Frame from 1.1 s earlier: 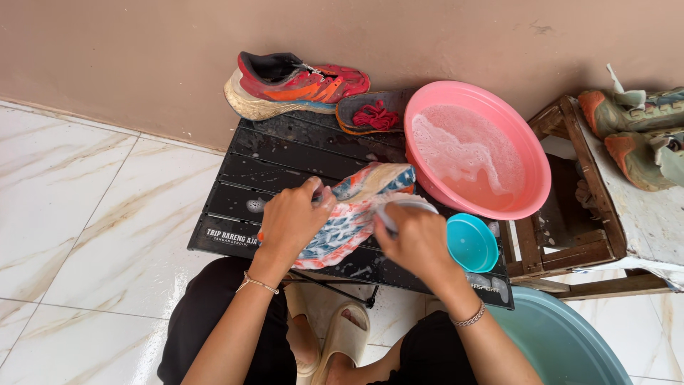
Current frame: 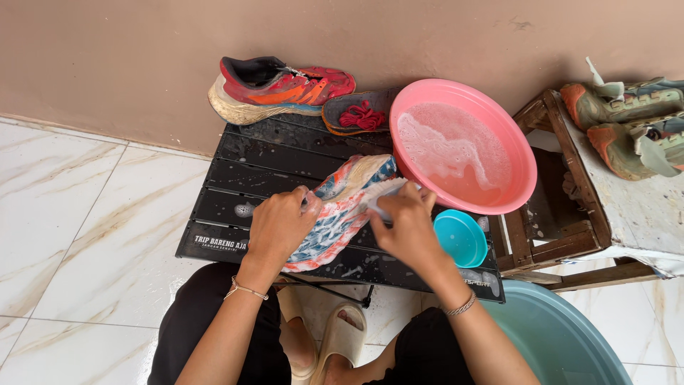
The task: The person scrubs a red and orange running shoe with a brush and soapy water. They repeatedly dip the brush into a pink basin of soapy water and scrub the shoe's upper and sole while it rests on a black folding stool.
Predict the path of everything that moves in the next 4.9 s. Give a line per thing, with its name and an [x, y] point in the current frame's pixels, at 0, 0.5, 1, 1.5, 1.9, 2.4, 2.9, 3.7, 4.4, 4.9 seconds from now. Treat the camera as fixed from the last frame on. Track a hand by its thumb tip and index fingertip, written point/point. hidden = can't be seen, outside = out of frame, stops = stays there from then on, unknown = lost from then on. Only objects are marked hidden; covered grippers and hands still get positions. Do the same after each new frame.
soapy orange and blue running shoe: [339, 214] [339, 214] [341, 219] [341, 218] [338, 215] [325, 212] [323, 209] stops
pale gray scrub brush: [383, 197] [358, 221] [388, 205] [373, 219] [398, 208] [380, 220] [387, 205] [386, 209] [394, 203] [390, 201]
left hand: [313, 198]/[306, 200] [315, 203]/[308, 202] [324, 210]/[315, 201] [319, 205]/[313, 201] [310, 201]/[301, 202] [339, 234]/[335, 197] [336, 236]/[336, 192] [323, 239]/[334, 192] [317, 242]/[333, 196] [321, 243]/[340, 201]
right hand: [370, 216]/[379, 218] [341, 246]/[357, 253] [372, 210]/[386, 219] [349, 237]/[364, 244] [383, 208]/[395, 215] [368, 222]/[383, 231] [366, 217]/[378, 224] [364, 221]/[373, 224] [382, 207]/[392, 211] [377, 200]/[389, 208]

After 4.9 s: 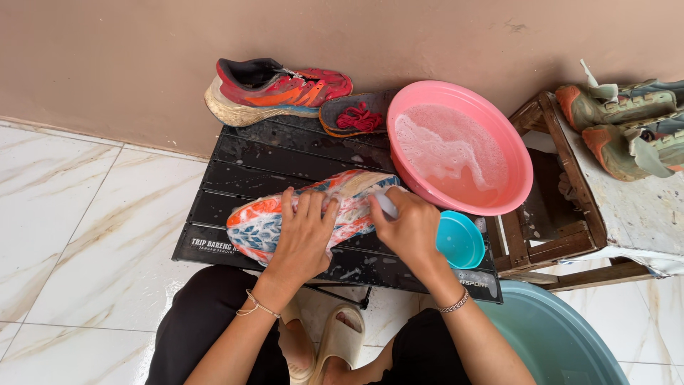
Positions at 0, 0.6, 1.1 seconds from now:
right hand: [373, 201]/[386, 209] [362, 205]/[373, 214] [359, 211]/[372, 219]

